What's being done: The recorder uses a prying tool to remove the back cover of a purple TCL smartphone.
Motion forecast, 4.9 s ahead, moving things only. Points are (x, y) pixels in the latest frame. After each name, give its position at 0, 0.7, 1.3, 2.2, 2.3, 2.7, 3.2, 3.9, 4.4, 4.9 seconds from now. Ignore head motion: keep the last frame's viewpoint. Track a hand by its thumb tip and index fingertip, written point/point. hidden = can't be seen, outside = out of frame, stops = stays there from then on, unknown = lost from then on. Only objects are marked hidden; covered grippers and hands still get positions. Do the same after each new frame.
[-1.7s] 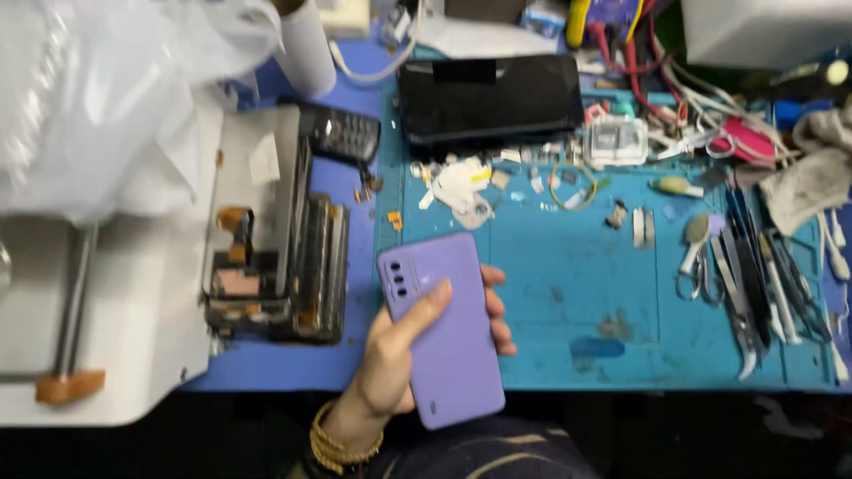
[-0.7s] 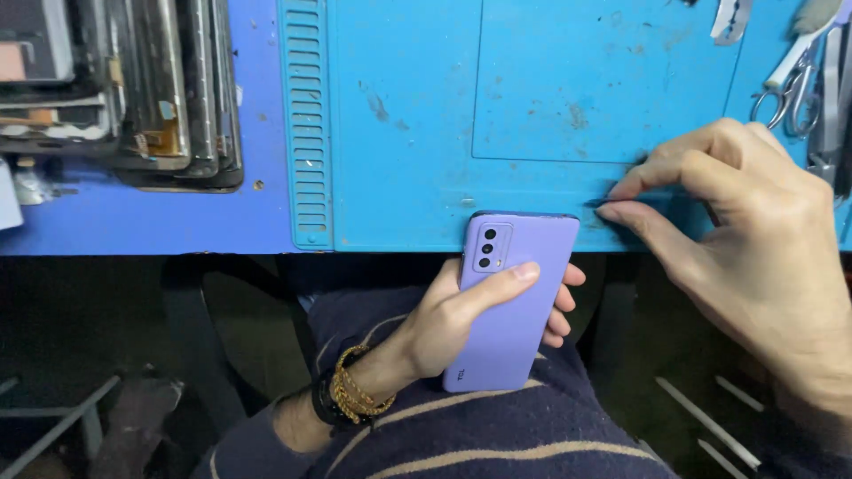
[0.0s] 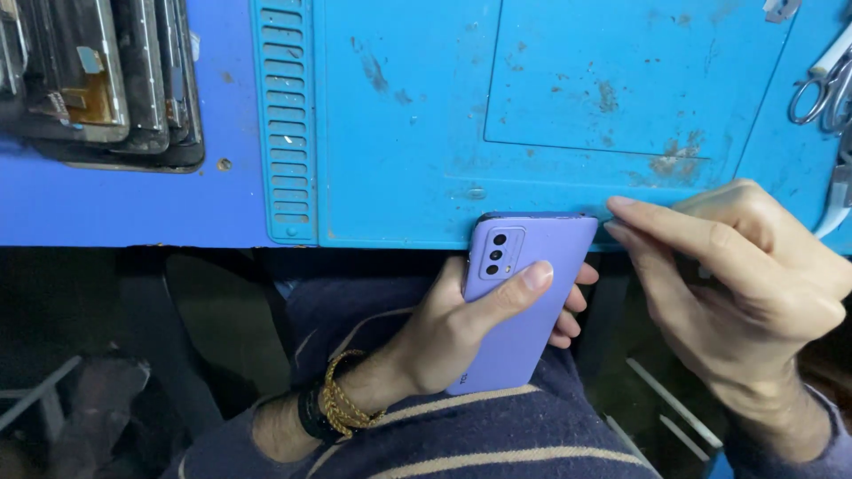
thin translucent blue plastic pry tool: (603, 216) (581, 215) (583, 222) (583, 224) (581, 224) (576, 228) (577, 229) (576, 229) (545, 228) (535, 228)
right hand: (633, 227)/(633, 198) (615, 223)/(612, 213) (619, 228)/(620, 217) (625, 230)/(620, 222) (624, 229)/(619, 221) (624, 229)/(613, 222) (622, 232)/(617, 221) (617, 229)/(612, 224) (601, 239)/(587, 223) (595, 226)/(585, 212)

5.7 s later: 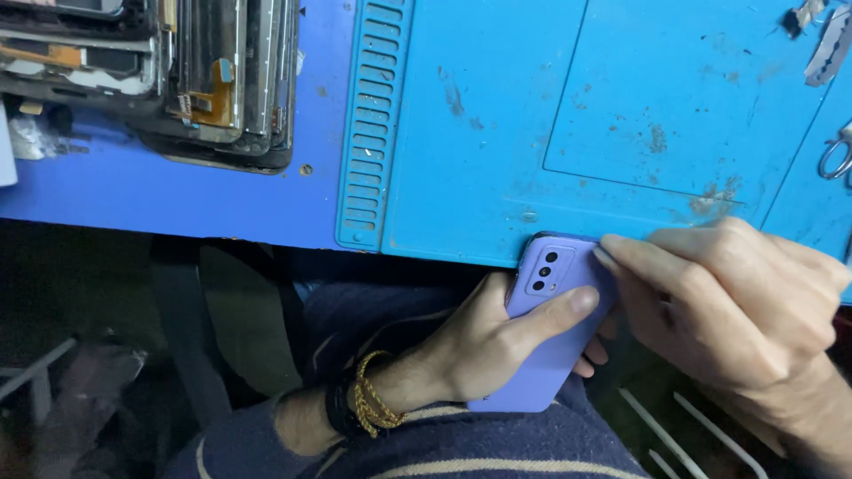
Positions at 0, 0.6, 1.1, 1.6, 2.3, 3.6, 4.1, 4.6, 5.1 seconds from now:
purple TCL smartphone: (545, 323) (538, 321) (540, 325) (533, 326) (531, 325) (525, 328) stops
thin translucent blue plastic pry tool: (599, 245) (568, 237) (588, 246) (559, 244) (544, 240) (541, 239) (541, 239) (535, 242) (521, 242)
left hand: (583, 294)/(604, 295) (586, 295)/(600, 305) (586, 303)/(599, 303) (591, 308)/(599, 308) (587, 307)/(595, 301) (586, 307)/(594, 312) (585, 309)/(593, 314) (584, 304)/(591, 316) (585, 306)/(589, 321)
right hand: (622, 245)/(620, 234) (604, 246)/(601, 226) (612, 250)/(602, 233) (577, 243)/(570, 229) (558, 263)/(557, 228) (565, 253)/(550, 224) (580, 254)/(552, 224) (566, 275)/(547, 229) (567, 262)/(546, 222)

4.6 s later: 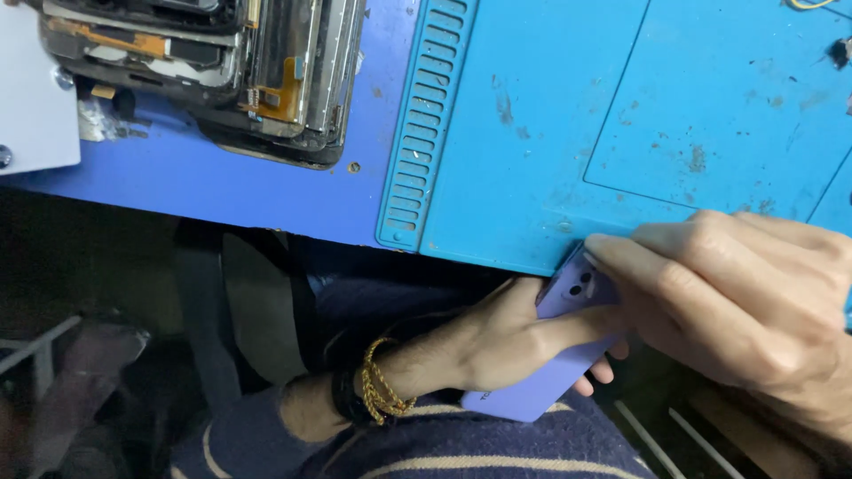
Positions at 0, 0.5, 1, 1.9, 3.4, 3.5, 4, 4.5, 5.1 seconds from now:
purple TCL smartphone: (552, 335) (551, 336) (552, 341) (637, 209) (625, 215) (619, 215) (628, 220) (644, 223) (645, 229)
thin translucent blue plastic pry tool: (584, 247) (570, 247) (610, 256) (762, 229) (818, 215) (795, 216) (791, 214) (786, 233) (798, 235)
left hand: (622, 312)/(625, 325) (622, 314)/(621, 330) (587, 337)/(607, 317) (655, 240)/(698, 166) (671, 285)/(737, 175) (664, 285)/(731, 178) (693, 282)/(737, 185) (720, 271)/(736, 186) (709, 277)/(738, 194)
right hand: (612, 282)/(601, 236) (614, 270)/(601, 229) (647, 275)/(629, 246) (773, 236)/(847, 185) (817, 230)/outside (801, 238)/(837, 220) (823, 247)/(826, 204) (798, 249)/(823, 224) (810, 249)/(836, 222)

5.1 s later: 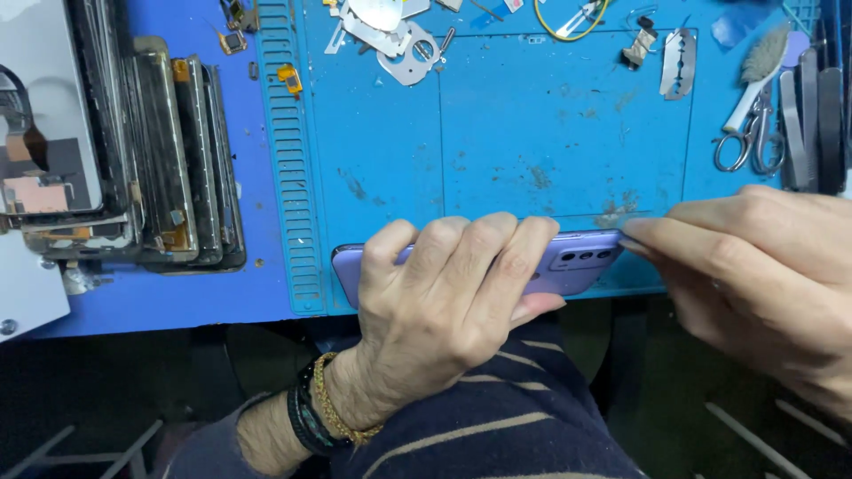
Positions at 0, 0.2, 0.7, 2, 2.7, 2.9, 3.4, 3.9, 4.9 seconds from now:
thin translucent blue plastic pry tool: (620, 233) (621, 235) (602, 224) (604, 230) (614, 234) (600, 230) (599, 231) (592, 229) (598, 232)
right hand: (643, 239)/(633, 218) (636, 248)/(627, 228) (625, 231)/(623, 213) (650, 245)/(614, 221) (675, 254)/(619, 226) (653, 249)/(603, 225) (653, 267)/(602, 231) (656, 271)/(597, 232) (643, 254)/(598, 228)

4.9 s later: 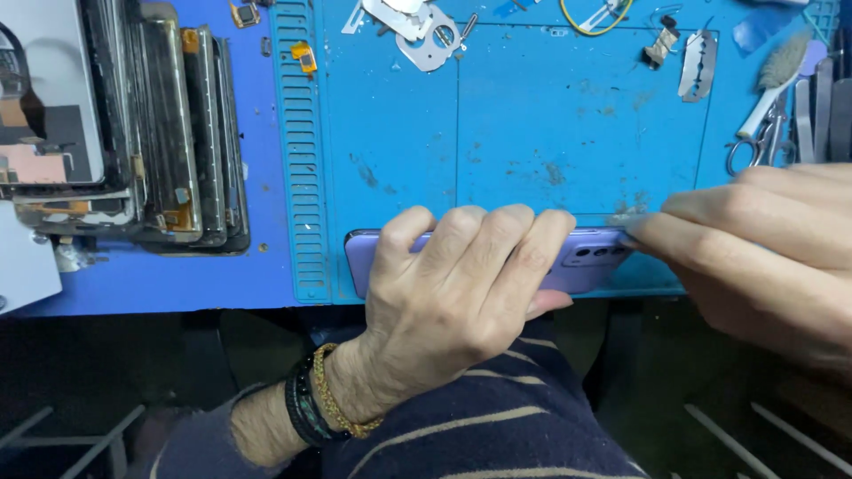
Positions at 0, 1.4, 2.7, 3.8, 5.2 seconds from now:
thin translucent blue plastic pry tool: (623, 230) (602, 228) (617, 229) (628, 228) (609, 231)
right hand: (667, 255)/(624, 225) (685, 291)/(620, 225) (676, 284)/(622, 229) (671, 266)/(626, 231) (677, 264)/(628, 228)

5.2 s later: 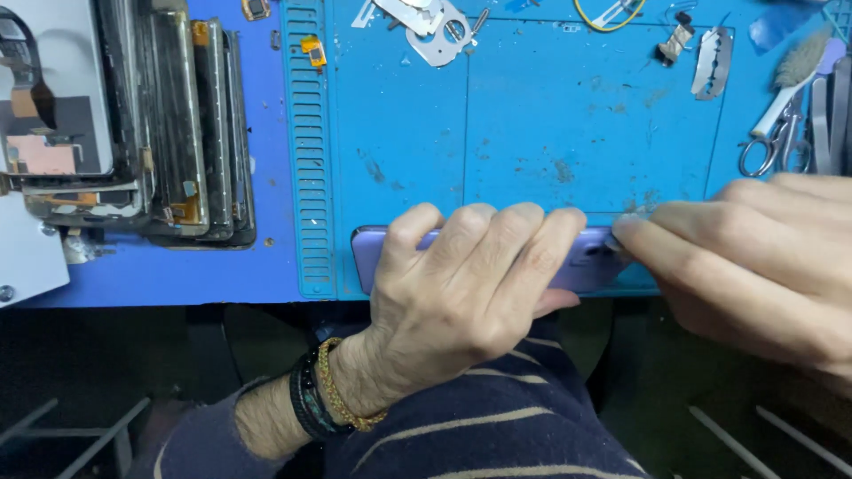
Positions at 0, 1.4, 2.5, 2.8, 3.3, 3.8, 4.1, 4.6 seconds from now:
thin translucent blue plastic pry tool: (612, 230) (609, 232) (617, 229) (637, 231) (639, 236) (654, 237) (637, 235) (646, 235)
right hand: (680, 263)/(632, 227) (678, 291)/(624, 235) (674, 286)/(630, 225) (677, 271)/(630, 230) (679, 239)/(657, 216) (680, 258)/(660, 226) (683, 248)/(649, 228) (675, 247)/(652, 226)

